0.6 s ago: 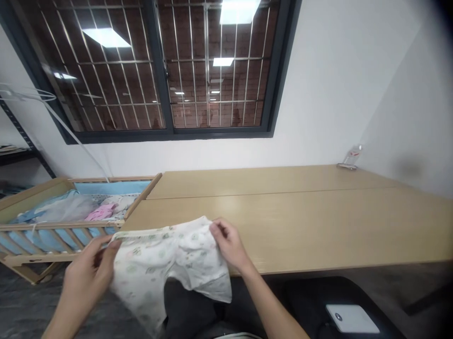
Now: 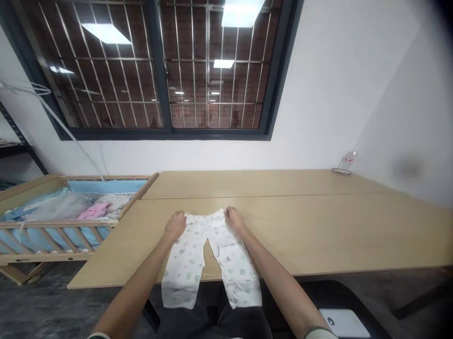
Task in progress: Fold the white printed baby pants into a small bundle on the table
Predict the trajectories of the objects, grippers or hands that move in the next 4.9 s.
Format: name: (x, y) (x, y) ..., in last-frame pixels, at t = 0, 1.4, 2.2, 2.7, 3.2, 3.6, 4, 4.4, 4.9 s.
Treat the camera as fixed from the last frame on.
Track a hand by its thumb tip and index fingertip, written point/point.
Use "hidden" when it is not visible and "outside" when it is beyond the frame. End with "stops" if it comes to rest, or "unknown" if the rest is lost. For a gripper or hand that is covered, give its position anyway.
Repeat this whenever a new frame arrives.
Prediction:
white printed baby pants: (208, 235) (204, 228) (199, 234) (189, 243) (186, 244) (186, 243) (188, 237) (191, 231) (190, 244)
left hand: (186, 214)/(186, 216) (254, 276)/(247, 266) (228, 249)/(222, 258) (181, 266)/(179, 279) (160, 270)/(157, 278) (172, 284)/(188, 273) (183, 271)/(192, 262) (187, 282)/(193, 273) (192, 291)/(193, 271)

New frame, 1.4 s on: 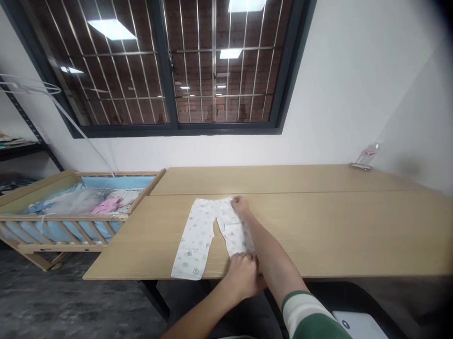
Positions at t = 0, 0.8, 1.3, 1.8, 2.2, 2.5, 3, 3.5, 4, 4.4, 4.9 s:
white printed baby pants: (211, 226) (207, 233) (196, 241) (193, 242) (194, 241) (195, 235) (198, 229) (197, 242) (199, 238) stops
left hand: (264, 278)/(257, 267) (237, 249)/(231, 258) (188, 265)/(187, 278) (168, 268)/(165, 275) (180, 282)/(195, 272) (190, 269)/(200, 260) (194, 281)/(201, 271) (199, 290)/(201, 270) (198, 289)/(201, 269) (186, 280)/(191, 269) (177, 277)/(185, 274)

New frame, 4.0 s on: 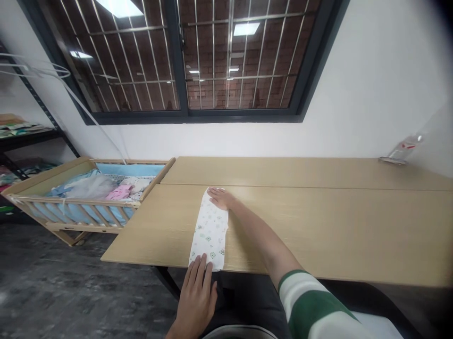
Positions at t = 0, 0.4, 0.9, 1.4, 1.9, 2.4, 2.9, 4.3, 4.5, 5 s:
white printed baby pants: (211, 230) (209, 232) (212, 230) (219, 235) (219, 220) (219, 220) (219, 217) (219, 220) (222, 225) (223, 220)
left hand: (210, 281)/(213, 263) (198, 272)/(203, 261) (189, 268)/(198, 265) (203, 262)/(199, 267) (211, 207)/(208, 210) (220, 233)/(215, 223) (229, 255)/(220, 241) (206, 235)/(209, 236) (207, 234)/(210, 235) (211, 221)/(212, 222)
right hand: (210, 198)/(206, 192) (213, 212)/(209, 207) (223, 273)/(214, 262) (233, 253)/(229, 255) (227, 202)/(228, 201) (222, 206)/(219, 198) (203, 238)/(194, 227) (231, 248)/(225, 229) (235, 248)/(227, 235) (236, 218)/(234, 220)

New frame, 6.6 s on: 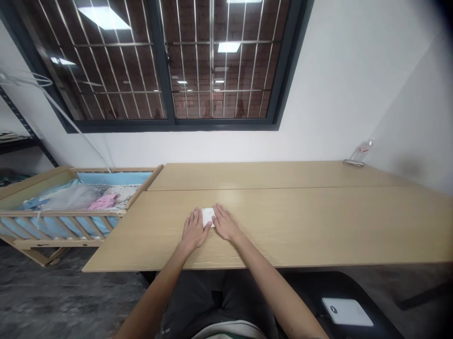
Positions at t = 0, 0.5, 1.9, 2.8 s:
left hand: (210, 221)/(201, 209) (205, 226)/(207, 212) (211, 227)/(204, 220) (222, 239)/(215, 225)
right hand: (213, 216)/(214, 206) (212, 226)/(211, 210) (212, 206)/(210, 198) (212, 210)/(208, 202)

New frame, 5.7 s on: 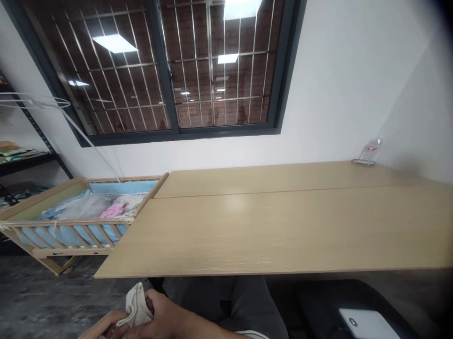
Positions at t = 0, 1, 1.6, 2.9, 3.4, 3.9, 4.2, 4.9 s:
white printed baby pants: (137, 307) (183, 255) (215, 235) (214, 226) (212, 228) (211, 229) (206, 230) (195, 239)
right hand: outside/(132, 309) (207, 223)/(207, 225) (230, 204)/(230, 204) unknown

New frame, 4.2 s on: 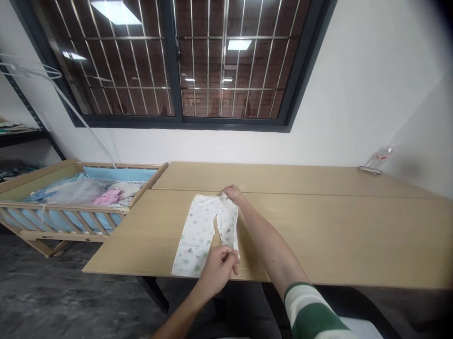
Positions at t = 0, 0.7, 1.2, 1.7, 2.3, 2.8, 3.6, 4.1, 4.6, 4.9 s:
white printed baby pants: (207, 231) (195, 239) (193, 240) (196, 233) (198, 231) (198, 236) (219, 228) (218, 225) (224, 233) (224, 223)
left hand: (237, 251)/(237, 264) (176, 261)/(173, 282) (172, 273)/(168, 275) (191, 272)/(202, 266) (192, 285)/(204, 276) (191, 284)/(203, 273) (224, 267)/(229, 253) (211, 274)/(216, 258) (210, 263)/(217, 256) (213, 205)/(214, 202)
right hand: (222, 191)/(225, 190) (200, 193)/(203, 189) (197, 197)/(197, 194) (205, 205)/(203, 203) (184, 274)/(170, 265) (197, 213)/(192, 205) (217, 200)/(211, 193) (222, 265)/(220, 257) (239, 260)/(231, 261) (230, 207)/(230, 202)

